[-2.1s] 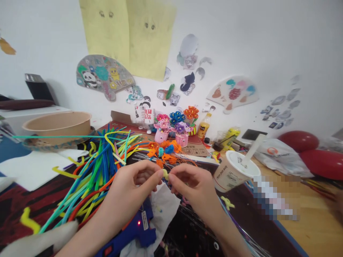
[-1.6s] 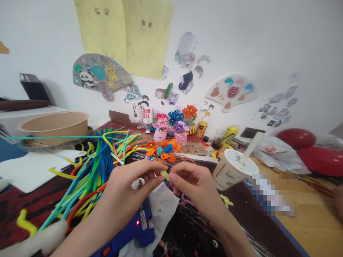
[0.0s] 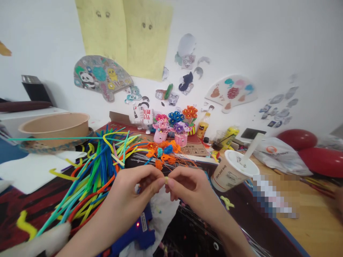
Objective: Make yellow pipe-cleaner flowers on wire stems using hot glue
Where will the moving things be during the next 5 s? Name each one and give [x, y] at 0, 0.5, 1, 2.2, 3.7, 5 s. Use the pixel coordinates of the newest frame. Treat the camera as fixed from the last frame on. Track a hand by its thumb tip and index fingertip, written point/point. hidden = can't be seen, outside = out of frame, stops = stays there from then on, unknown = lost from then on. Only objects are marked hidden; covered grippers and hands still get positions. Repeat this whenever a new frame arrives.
left hand: [167, 178]/[164, 190] [159, 181]/[167, 183] [158, 185]/[168, 183] [161, 182]/[168, 185] [161, 174]/[164, 187] [162, 182]/[165, 186]

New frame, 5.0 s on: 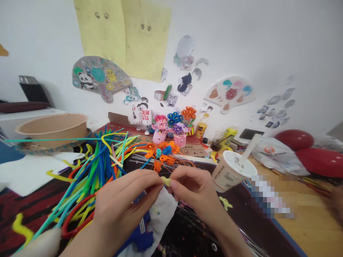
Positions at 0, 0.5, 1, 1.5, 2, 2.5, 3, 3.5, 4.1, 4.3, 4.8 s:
left hand: [160, 183]/[163, 187] [157, 179]/[157, 182] [166, 181]/[162, 188] [165, 179]/[164, 187] [161, 181]/[163, 190] [154, 185]/[165, 183] [153, 188]/[165, 185] [150, 191]/[167, 187] [150, 190]/[163, 194] [153, 176]/[158, 189] [166, 180]/[160, 196]
right hand: [166, 184]/[168, 190] [169, 181]/[170, 186] [167, 180]/[168, 183] [162, 186]/[165, 191] [162, 184]/[163, 189] [162, 183]/[162, 190] [159, 185]/[160, 193] [156, 188]/[159, 195] [155, 189]/[158, 196] [160, 185]/[162, 196] [168, 182]/[168, 192]

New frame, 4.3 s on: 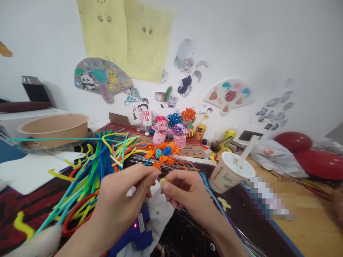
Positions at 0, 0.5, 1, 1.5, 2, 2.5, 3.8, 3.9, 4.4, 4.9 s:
small pale yellow pipe-cleaner piece: [162, 182] [166, 182] [166, 184] [163, 177] [163, 175] [166, 179] [166, 169] [167, 166] [167, 164] [164, 172]
left hand: [154, 175]/[158, 188] [166, 179]/[160, 194] [167, 184]/[162, 195] [160, 174]/[157, 191] [163, 176]/[161, 189] [162, 182]/[164, 182] [152, 168]/[152, 169] [150, 165]/[148, 166] [139, 154]/[137, 157] [94, 207]/[98, 206]
right hand: [160, 184]/[162, 195] [168, 181]/[168, 191] [166, 184]/[168, 191] [165, 176]/[166, 188] [165, 176]/[165, 188] [169, 176]/[169, 187] [170, 169]/[170, 174] [171, 167]/[171, 171] [170, 165]/[169, 169] [168, 173]/[167, 177]

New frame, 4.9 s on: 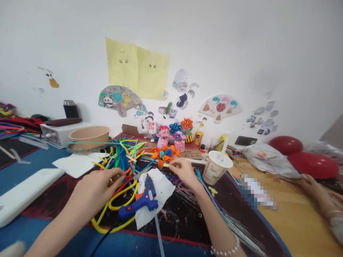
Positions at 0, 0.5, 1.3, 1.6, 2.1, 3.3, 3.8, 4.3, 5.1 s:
small pale yellow pipe-cleaner piece: [166, 165] [172, 156] [176, 154] [171, 160] [168, 165] hidden hidden hidden [178, 161]
left hand: [125, 176]/[125, 181] [165, 184]/[163, 185] [167, 163]/[157, 171] [148, 154]/[145, 162] [97, 158]/[98, 153] [133, 161]/[131, 156] [137, 146]/[134, 144] [129, 139]/[128, 142] [145, 178]/[137, 179]
right hand: [169, 165]/[168, 168] [174, 158]/[173, 161] [178, 156]/[177, 160] [173, 160]/[173, 165] [170, 166]/[170, 170] [171, 173]/[169, 177] [171, 161]/[170, 160] [170, 161]/[167, 157] [182, 164]/[178, 170]

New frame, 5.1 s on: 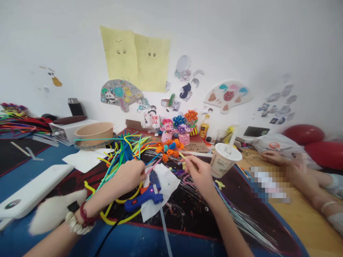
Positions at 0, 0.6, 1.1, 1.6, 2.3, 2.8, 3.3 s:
small pale yellow pipe-cleaner piece: [182, 156] [195, 167] [209, 179] [250, 193] [178, 184] [185, 168] [185, 154]
yellow-handled scissors: [129, 193] [129, 193] [129, 193] [129, 193] [133, 178] [135, 172] [150, 169]
pink pipe cleaner: [151, 167] [135, 153] [130, 155] stops
left hand: [149, 173]/[141, 174] [136, 169]/[126, 177] [128, 193]/[128, 197] unknown
right hand: [186, 159]/[181, 164] [196, 171]/[194, 172] [211, 184]/[205, 187] [247, 200]/[243, 199] [182, 186]/[177, 194] [188, 171]/[182, 176] [185, 156]/[179, 160]

